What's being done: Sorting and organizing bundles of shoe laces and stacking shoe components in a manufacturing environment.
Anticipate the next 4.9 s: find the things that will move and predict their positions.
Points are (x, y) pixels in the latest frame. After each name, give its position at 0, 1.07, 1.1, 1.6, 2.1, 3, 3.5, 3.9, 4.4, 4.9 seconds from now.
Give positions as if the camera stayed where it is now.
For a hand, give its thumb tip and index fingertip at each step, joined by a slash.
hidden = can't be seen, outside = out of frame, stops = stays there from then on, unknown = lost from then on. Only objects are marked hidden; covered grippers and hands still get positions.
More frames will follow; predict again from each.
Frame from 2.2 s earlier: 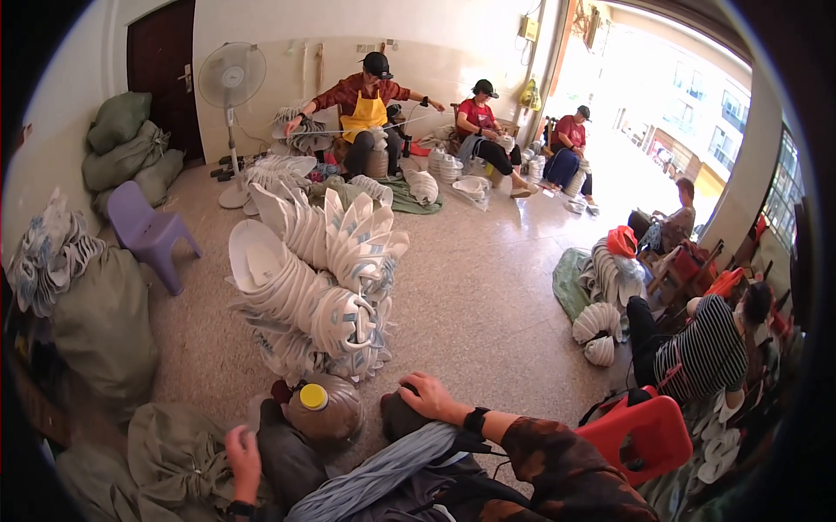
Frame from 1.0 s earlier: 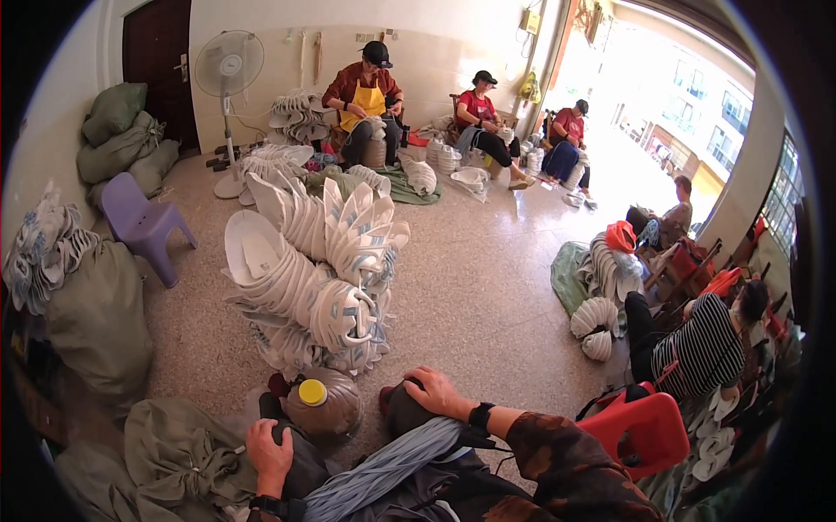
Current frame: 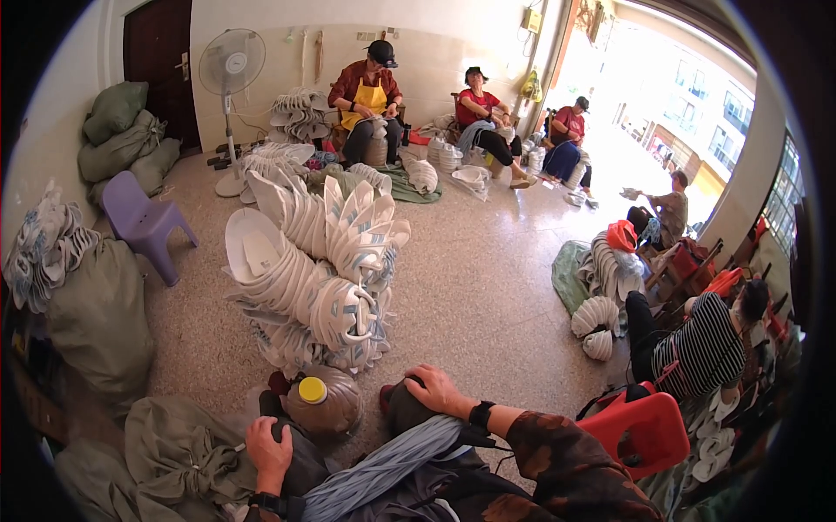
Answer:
green woven sack: (183, 454) (183, 454) (183, 454) (183, 454) (188, 490) (189, 479) (194, 461) (188, 492) stops
left hand: (286, 429)/(274, 422) (287, 429)/(275, 422) (287, 430)/(275, 422) (282, 423)/(268, 417) (241, 521)/(239, 521) (213, 458)/(214, 459) (221, 491)/(221, 490) outside outside/(226, 516) (232, 512)/(227, 506)
right hand: (409, 382)/(409, 376) (412, 382)/(412, 376) (412, 381)/(411, 376) (423, 364)/(420, 363) unknown

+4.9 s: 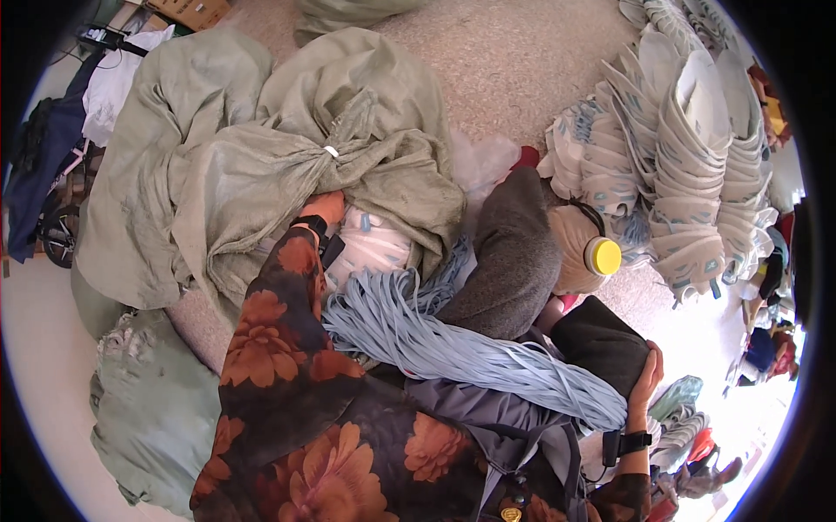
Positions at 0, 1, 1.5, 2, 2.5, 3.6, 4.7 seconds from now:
tied bundle of white shoe uppers: (363, 241) (332, 436) hidden (718, 491) (678, 389) (660, 386) (663, 382)
black and white striped cord: hidden (142, 112) hidden hidden (644, 407) (628, 393) (622, 388)
left hand: (338, 206)/(338, 194) (133, 93)/(123, 127) unknown
right hand: (655, 353)/(648, 343) (651, 347)/(648, 337) (646, 355)/(646, 343) (597, 429)/(627, 390) (550, 425)/(548, 404) (624, 414)/(626, 401) (613, 409)/(609, 405)

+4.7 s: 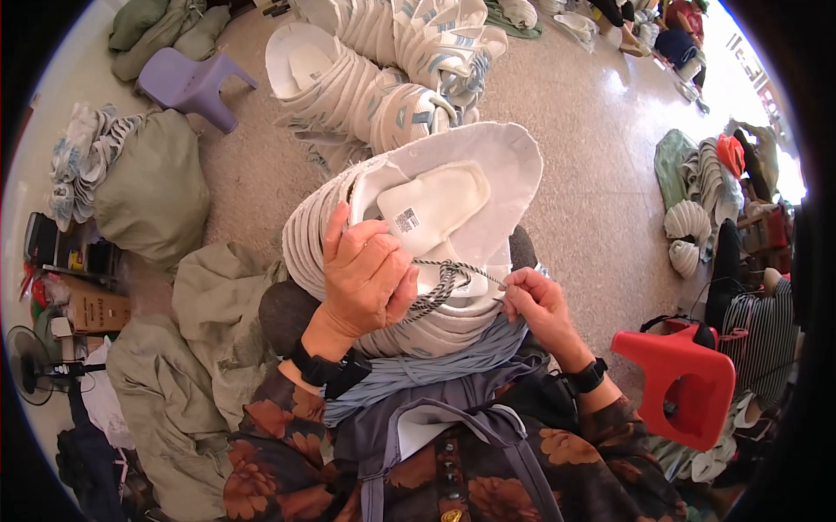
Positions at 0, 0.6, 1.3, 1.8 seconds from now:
tied bundle of white shoe uppers: (411, 241) (432, 229) (441, 227) (446, 226)
left hand: (409, 268)/(404, 261) (402, 264)/(398, 250) (390, 264)/(395, 249) (391, 261)/(395, 247)
right hand: (509, 287)/(503, 289) (543, 299)/(537, 306) (557, 288)/(546, 303) (583, 283)/(575, 293)

